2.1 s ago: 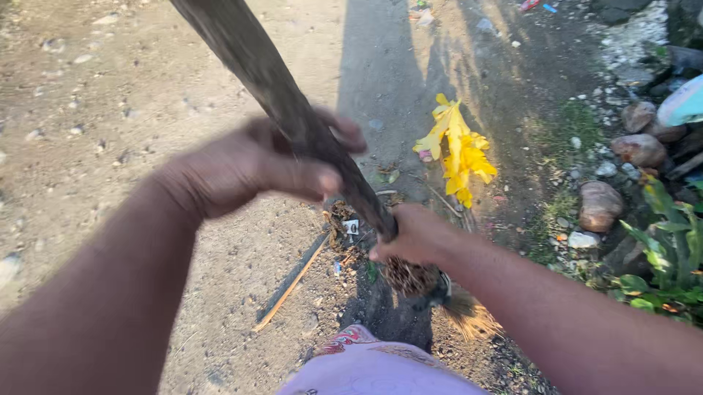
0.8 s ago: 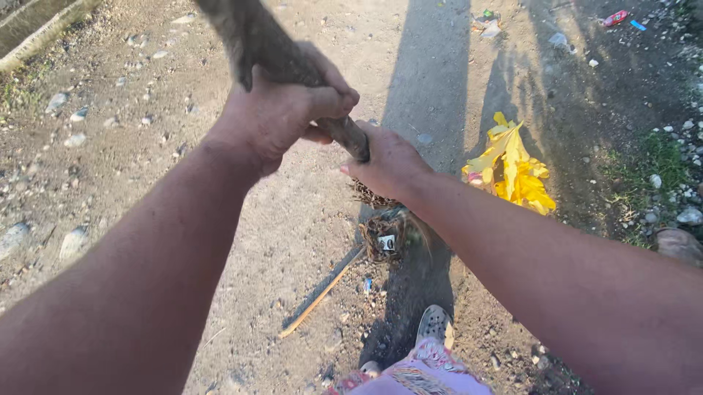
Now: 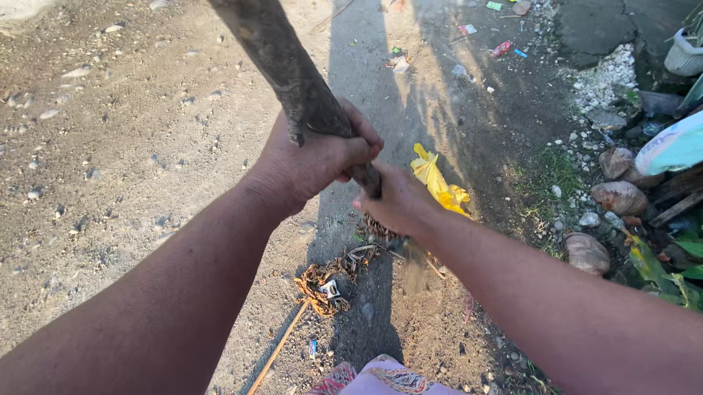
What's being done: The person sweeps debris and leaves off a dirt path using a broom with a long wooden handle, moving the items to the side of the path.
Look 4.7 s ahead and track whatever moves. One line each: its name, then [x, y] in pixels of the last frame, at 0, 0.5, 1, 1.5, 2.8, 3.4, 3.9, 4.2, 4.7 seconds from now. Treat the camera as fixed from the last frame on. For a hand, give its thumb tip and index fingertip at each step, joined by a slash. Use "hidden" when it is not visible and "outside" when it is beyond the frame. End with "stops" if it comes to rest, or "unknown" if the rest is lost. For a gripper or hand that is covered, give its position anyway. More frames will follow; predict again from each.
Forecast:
broom with long wooden handle: [367, 181] [326, 189] [244, 89] [262, 208] [133, 24] [152, 102] outside [151, 67] outside
dried brown leaf with long stalk: [309, 301] [309, 301] [309, 301] [309, 301] [156, 144] [146, 199] [163, 99] [189, 108] [232, 117]
small black and white wrapper: [330, 290] [330, 290] [330, 290] [330, 290] hidden hidden [313, 148] hidden hidden
left hand: [373, 153]/[372, 142] [315, 142]/[311, 133] outside/[233, 1] [235, 163]/[248, 181] outside [88, 51]/[103, 49] outside outside outside
right hand: [352, 205]/[358, 180] [319, 222]/[326, 199] [263, 131]/[284, 118] [259, 246]/[272, 246] [164, 67]/[199, 74] [174, 130]/[198, 151] [179, 36]/[214, 50] [179, 103]/[204, 123] [179, 15]/[197, 23]

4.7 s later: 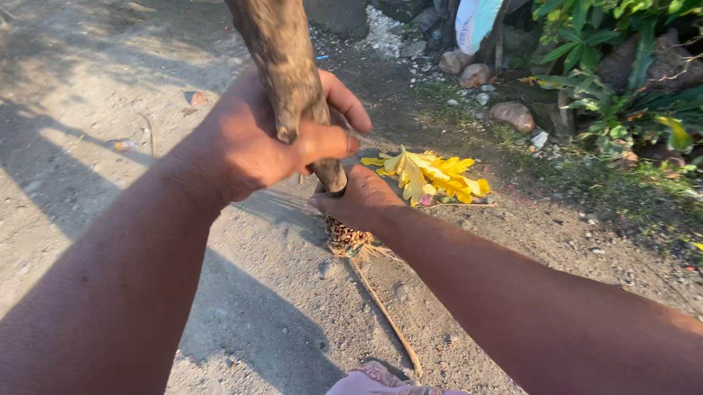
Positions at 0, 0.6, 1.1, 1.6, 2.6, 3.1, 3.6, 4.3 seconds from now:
broom with long wooden handle: [333, 178] [423, 223] [405, 140] [482, 179] [502, 126] [405, 47] [449, 97] [462, 19]
large yellow leaf: [428, 176] [428, 176] [428, 176] [428, 176] [428, 176] [428, 176] [428, 176] [374, 84]
left hand: [351, 150]/[358, 132] [451, 210]/[444, 203] [435, 84]/[425, 84] [523, 141]/[511, 134] [526, 31]/[513, 49] outside [455, 25]/[452, 32] outside
right hand: [313, 207]/[322, 200] [413, 251]/[413, 236] [394, 181]/[390, 171] [451, 215]/[452, 197] [484, 173]/[495, 162] [394, 101]/[409, 101] [444, 143]/[451, 143] [448, 76]/[455, 76]

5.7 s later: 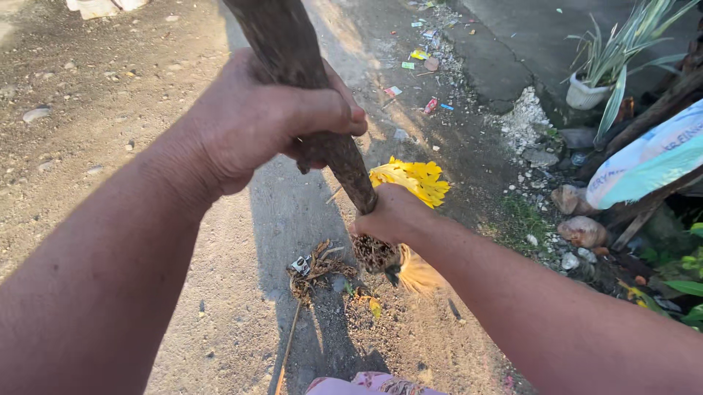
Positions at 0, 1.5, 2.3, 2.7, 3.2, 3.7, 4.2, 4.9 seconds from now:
broom with long wooden handle: [362, 197] [227, 250] [253, 255] [272, 271] [206, 295] [186, 217] [141, 266] [266, 322]
left hand: [350, 121]/[351, 124] [137, 238]/[150, 216] [129, 209]/[155, 198] [224, 257]/[229, 243] [72, 194]/[107, 183] [51, 199]/[74, 182] outside/[21, 145] outside
right hand: [353, 232]/[370, 225] [241, 268]/[260, 261] [279, 277]/[296, 268] [287, 290]/[294, 282] [228, 316]/[242, 304] [219, 237]/[229, 228] [178, 300]/[177, 291] [280, 321]/[254, 326]

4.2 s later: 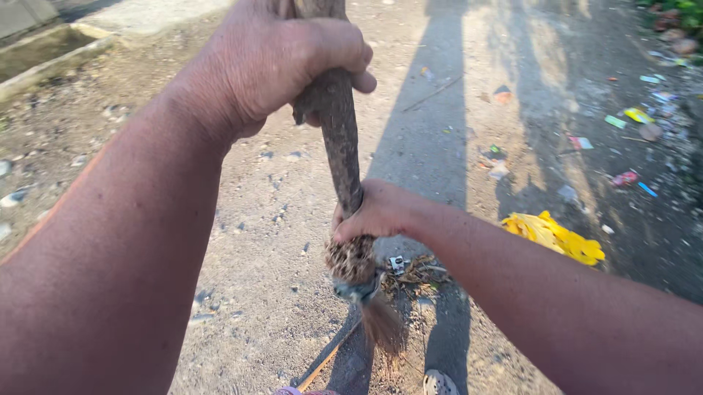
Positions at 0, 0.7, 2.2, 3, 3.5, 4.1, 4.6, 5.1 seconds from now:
broom with long wooden handle: [349, 197] [411, 305] outside [554, 310] [447, 206] [397, 205] [331, 153] [368, 120]
left hand: [355, 63]/[362, 65] [397, 356]/[374, 357] outside outside [451, 196]/[446, 197] [406, 171]/[406, 183] [333, 101]/[334, 112] [353, 80]/[352, 89]
right hand: [340, 238]/[339, 230] [402, 309]/[376, 297] outside [497, 331]/[474, 326] [429, 234]/[424, 226] [392, 231]/[386, 228] [324, 195]/[316, 195] [369, 154]/[363, 155]

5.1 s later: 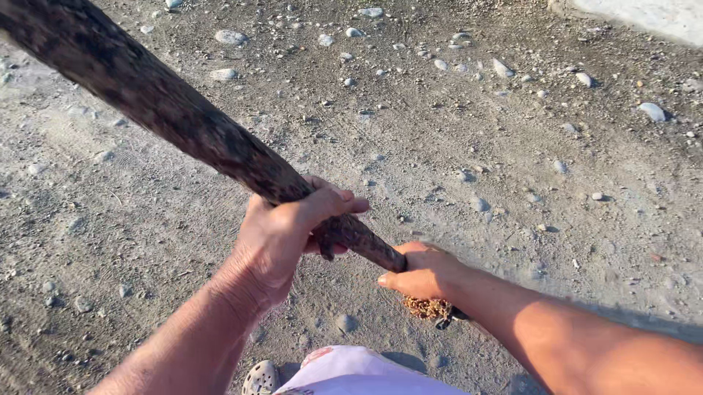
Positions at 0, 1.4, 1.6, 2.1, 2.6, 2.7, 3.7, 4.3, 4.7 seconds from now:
broom with long wooden handle: [388, 258] [355, 57] [372, 85] [472, 92] [507, 89] [530, 102] [601, 76] outside [592, 3]
left hand: [336, 193]/[343, 201] outside [355, 22]/[359, 32] [444, 11]/[450, 23] [544, 20]/[536, 33] [568, 34]/[558, 47] outside/[636, 13] outside outside
right hand: [379, 281]/[390, 274] [347, 104]/[354, 103] [365, 128]/[369, 125] [456, 131]/[464, 136] [482, 133]/[479, 131] [503, 144]/[498, 137] [565, 119]/[566, 121] [519, 17]/[513, 21] [565, 48]/[568, 53]

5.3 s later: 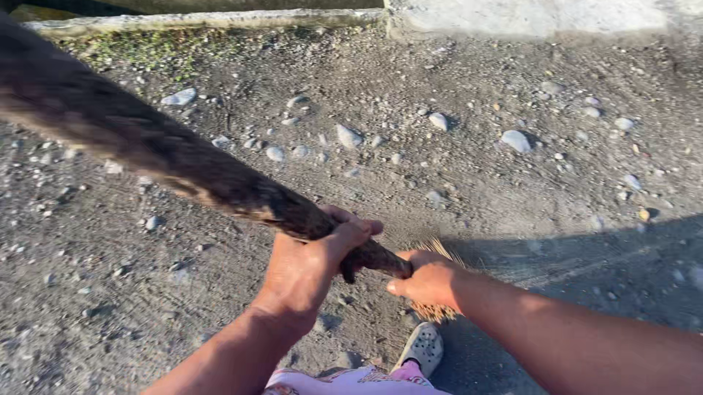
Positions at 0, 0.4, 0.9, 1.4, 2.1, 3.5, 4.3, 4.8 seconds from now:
broom with long wooden handle: [393, 264] [476, 120] [536, 193] [514, 55] [562, 57] [683, 87] [666, 36] outside
left hand: [363, 226]/[374, 230] [493, 39]/[479, 44] [560, 165]/[552, 160] [530, 18]/[529, 12] [575, 10]/[570, 10] outside outside outside
right hand: [389, 285]/[393, 274] [446, 156]/[463, 161] [515, 218]/[512, 211] [487, 94]/[492, 94] [536, 97]/[541, 94] [645, 126]/[641, 126] [631, 77]/[624, 81] [609, 6]/[605, 13]

